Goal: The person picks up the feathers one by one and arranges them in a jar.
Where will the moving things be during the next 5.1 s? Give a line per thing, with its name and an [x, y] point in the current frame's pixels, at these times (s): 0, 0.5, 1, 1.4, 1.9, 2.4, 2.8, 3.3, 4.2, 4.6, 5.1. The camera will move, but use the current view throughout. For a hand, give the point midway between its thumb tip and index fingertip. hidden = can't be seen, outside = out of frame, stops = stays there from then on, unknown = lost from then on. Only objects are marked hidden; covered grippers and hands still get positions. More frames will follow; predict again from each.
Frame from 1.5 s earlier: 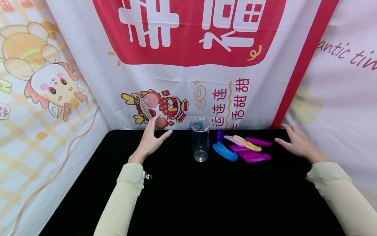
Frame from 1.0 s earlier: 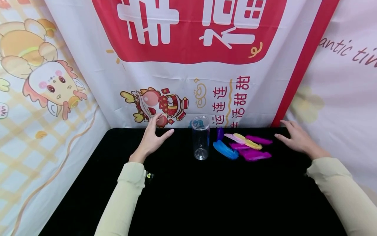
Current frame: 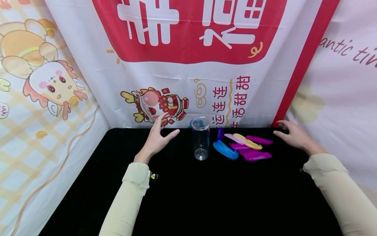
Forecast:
left hand: [170, 120] [174, 120] [177, 122] [180, 122] [183, 122] [187, 123] [190, 123] [193, 125] [197, 125] stops
right hand: [272, 127] [269, 127] [267, 128] [267, 128] [266, 128] [263, 129] [261, 130] [259, 132] [259, 136] [257, 137] [256, 138]

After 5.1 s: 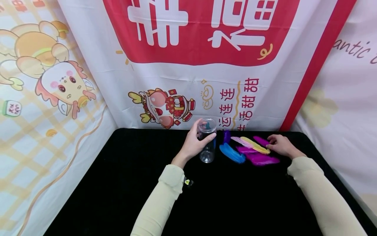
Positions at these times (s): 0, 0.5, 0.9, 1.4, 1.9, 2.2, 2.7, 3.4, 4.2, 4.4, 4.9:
magenta feather: [265, 143] [265, 143] [264, 143] [265, 143] [264, 143] [264, 143] [266, 144] [271, 143] [276, 141] stops
right hand: [263, 142] [263, 143] [261, 142] [262, 143] [260, 142] [260, 143] [262, 143] [267, 140] [274, 138] [276, 137] [278, 136]

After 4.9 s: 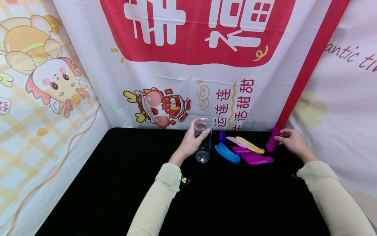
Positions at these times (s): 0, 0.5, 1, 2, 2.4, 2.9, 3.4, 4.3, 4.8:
magenta feather: [273, 140] [271, 138] [270, 135] [267, 132] [265, 130] [264, 127] [261, 125] [255, 124] [252, 124]
right hand: [272, 136] [271, 134] [269, 132] [266, 129] [264, 128] [263, 125] [260, 124] [254, 122] [251, 122]

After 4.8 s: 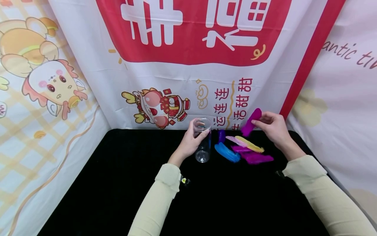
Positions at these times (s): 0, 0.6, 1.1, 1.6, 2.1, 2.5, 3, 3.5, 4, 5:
magenta feather: [251, 123] [249, 121] [247, 119] [245, 118] [241, 117] [237, 115] [233, 112] [229, 111] [227, 112] [217, 114]
right hand: [250, 121] [247, 118] [245, 117] [243, 115] [238, 115] [235, 112] [231, 109] [227, 109] [225, 109] [216, 113]

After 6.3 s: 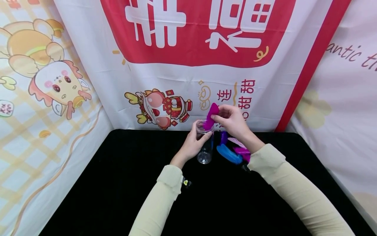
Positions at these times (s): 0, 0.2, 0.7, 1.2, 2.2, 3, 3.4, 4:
magenta feather: [211, 117] [210, 117] [208, 120] [205, 152] stops
right hand: [209, 115] [208, 116] [206, 118] [206, 118] [217, 120] [224, 122] [228, 123] [233, 128]

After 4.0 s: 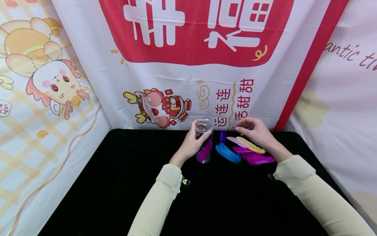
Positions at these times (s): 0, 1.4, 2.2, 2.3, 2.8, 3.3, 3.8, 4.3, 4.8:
right hand: [232, 127] [245, 131] [248, 134] [249, 134] [251, 137] [252, 140] [252, 141] stops

